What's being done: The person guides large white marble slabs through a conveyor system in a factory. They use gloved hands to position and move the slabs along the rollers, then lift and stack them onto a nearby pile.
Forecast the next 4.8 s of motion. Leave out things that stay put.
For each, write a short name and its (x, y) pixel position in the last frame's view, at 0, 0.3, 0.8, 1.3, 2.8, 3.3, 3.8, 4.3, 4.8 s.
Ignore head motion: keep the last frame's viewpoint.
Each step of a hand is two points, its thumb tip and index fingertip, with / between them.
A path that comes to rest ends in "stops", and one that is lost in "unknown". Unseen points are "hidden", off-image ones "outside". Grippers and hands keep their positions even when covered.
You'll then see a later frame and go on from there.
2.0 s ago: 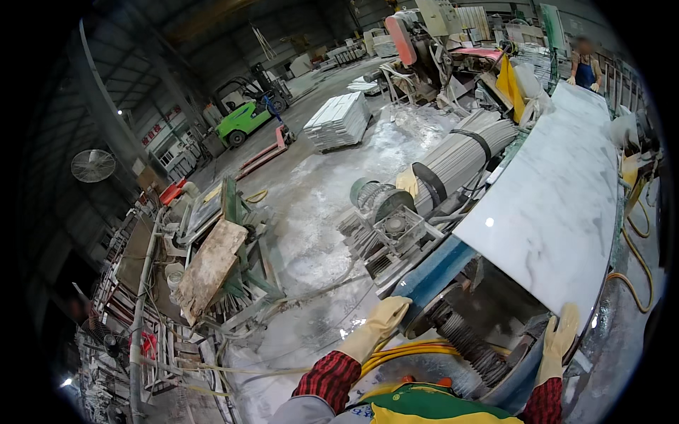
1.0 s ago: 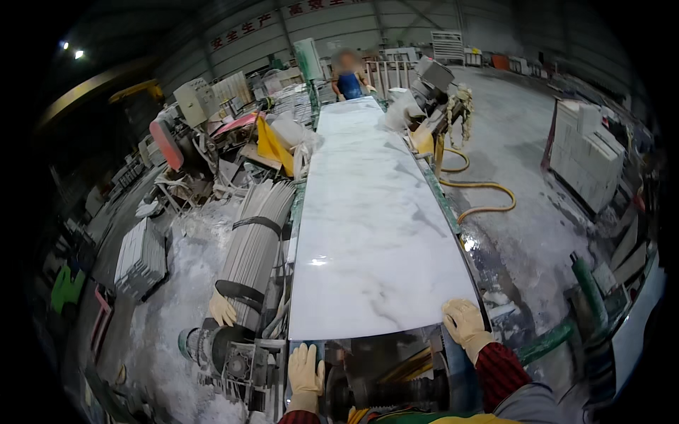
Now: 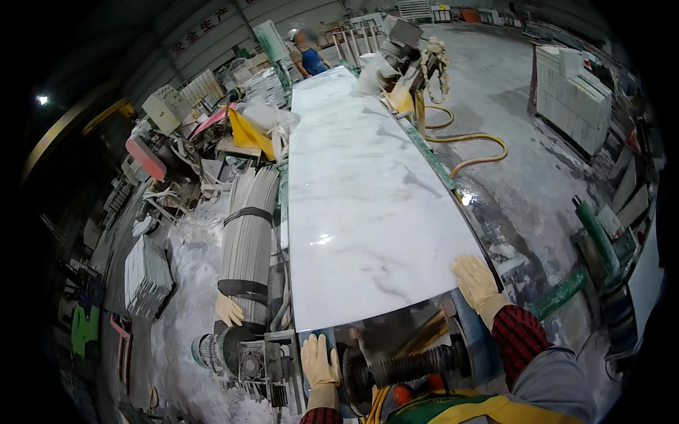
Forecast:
left hand: (333, 351)/(321, 337) (332, 353)/(320, 338) (329, 354)/(318, 339) (332, 347)/(321, 332) (333, 361)/(325, 348) (335, 363)/(326, 351) (336, 363)/(328, 351) stops
right hand: (460, 278)/(456, 268) (463, 278)/(460, 267) (459, 280)/(457, 268) (458, 283)/(459, 269) (465, 289)/(464, 273) (467, 290)/(466, 276) (468, 292)/(467, 277) (469, 295)/(467, 279) (473, 295)/(471, 280)

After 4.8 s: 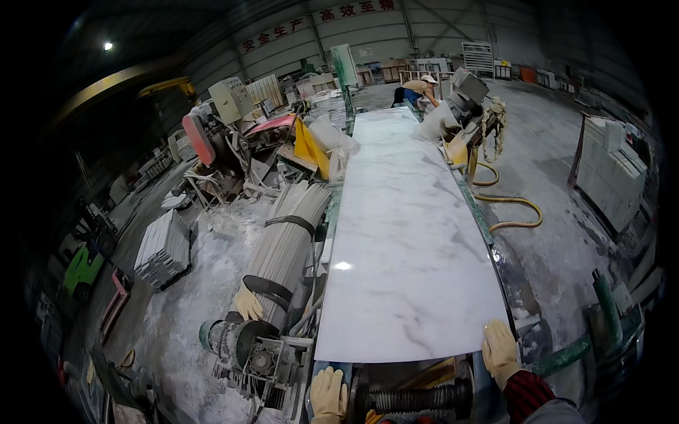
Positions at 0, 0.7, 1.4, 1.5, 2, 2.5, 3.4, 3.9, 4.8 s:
left hand: (345, 387)/(340, 373) (344, 388)/(337, 374) (328, 368)/(321, 355) (333, 367)/(327, 354) (333, 367)/(327, 353) (333, 369)/(326, 355) (334, 371)/(326, 358) (336, 373)/(328, 362) (353, 369)/(340, 357)
right hand: (485, 344)/(487, 329) (484, 347)/(486, 331) (480, 349)/(482, 335) (485, 349)/(487, 336) (486, 346)/(486, 336) (488, 347)/(487, 335) (488, 351)/(489, 339) (488, 350)/(488, 335) (405, 332)/(404, 320)

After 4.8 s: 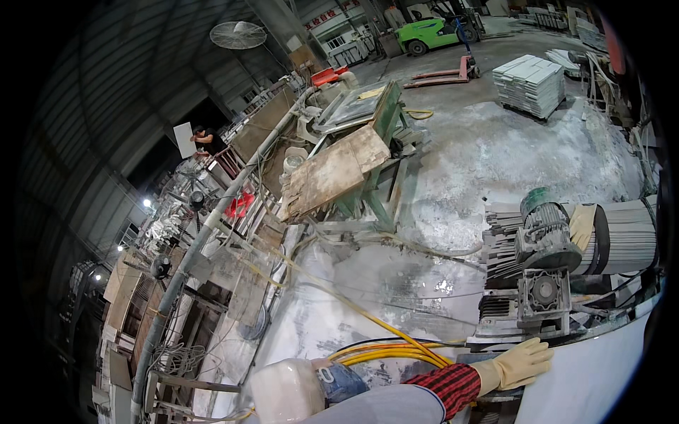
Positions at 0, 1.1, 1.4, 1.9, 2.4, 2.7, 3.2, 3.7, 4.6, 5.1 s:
white marble slab: (578, 382) (578, 382) (578, 382) (578, 382) (578, 382) (578, 382) (578, 382) (578, 382) (578, 382) outside
left hand: (529, 380)/(545, 365) (525, 380)/(541, 366) (525, 379)/(540, 366) (522, 380)/(538, 366) (520, 380)/(535, 367) (518, 380)/(533, 367) (517, 380)/(532, 367) (514, 381)/(529, 369) (507, 380)/(525, 368) (505, 373)/(520, 362)

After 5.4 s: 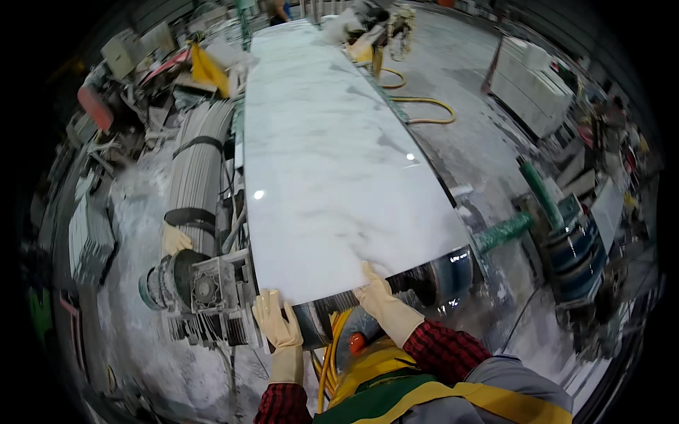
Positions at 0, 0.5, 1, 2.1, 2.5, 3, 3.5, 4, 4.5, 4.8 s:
white marble slab: (355, 235) (378, 278) (386, 275) (563, 270) (573, 267) (582, 257) (582, 254) (587, 251) (579, 246) (585, 260)
left hand: (287, 304)/(276, 291) (320, 288)/(312, 259) (338, 262)/(316, 252) (539, 245)/(531, 250) (558, 243)/(547, 249) (561, 238)/(552, 244) (564, 233)/(553, 237) (567, 233)/(556, 235) (568, 236)/(567, 233) (575, 248)/(579, 246)
right hand: (366, 262)/(359, 265) (382, 323)/(375, 324) (368, 325)/(360, 329) (571, 292)/(567, 290) (573, 293)/(566, 295) (571, 303)/(575, 294) (567, 297)/(558, 300) (574, 291)/(564, 295) (562, 283)/(554, 285) (562, 287)/(560, 287)

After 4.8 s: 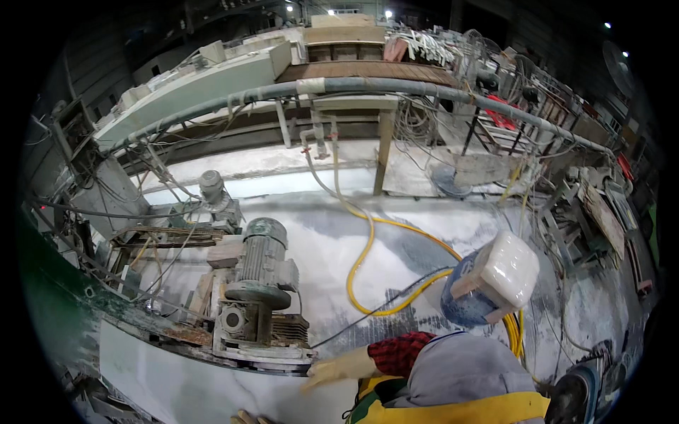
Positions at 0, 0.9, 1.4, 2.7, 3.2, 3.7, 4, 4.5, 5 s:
white marble slab: (249, 394) (249, 415) outside outside stops
left hand: (262, 419)/(243, 412) outside/(278, 423) outside (557, 411)/(562, 417) (568, 396)/(576, 398) (574, 386)/(575, 389) (582, 389)/(585, 396) (570, 416)/(576, 422) (570, 417)/(575, 422)
right hand: (322, 392)/(309, 386) (339, 380)/(336, 365) outside (365, 357)/(355, 358) outside outside outside outside outside

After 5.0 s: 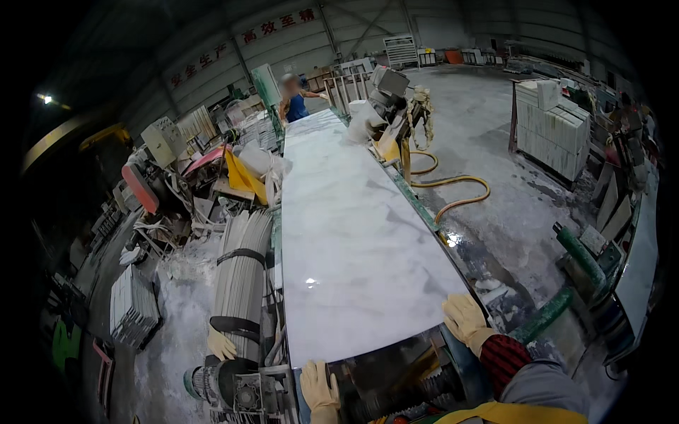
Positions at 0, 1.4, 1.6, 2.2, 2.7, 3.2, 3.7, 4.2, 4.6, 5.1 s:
left hand: (333, 376)/(319, 363) (331, 381)/(317, 367) (333, 381)/(319, 365) (328, 383)/(316, 369) (328, 385)/(315, 371) (324, 386)/(312, 373) (325, 386)/(314, 374) (322, 390)/(309, 376) (327, 392)/(316, 380) (331, 395)/(317, 380)
right hand: (448, 319)/(446, 306) (448, 322)/(447, 310) (447, 324)/(447, 310) (448, 324)/(445, 312) (448, 326)/(446, 314) (447, 328)/(445, 315) (448, 328)/(445, 317) (450, 328)/(446, 318) stops

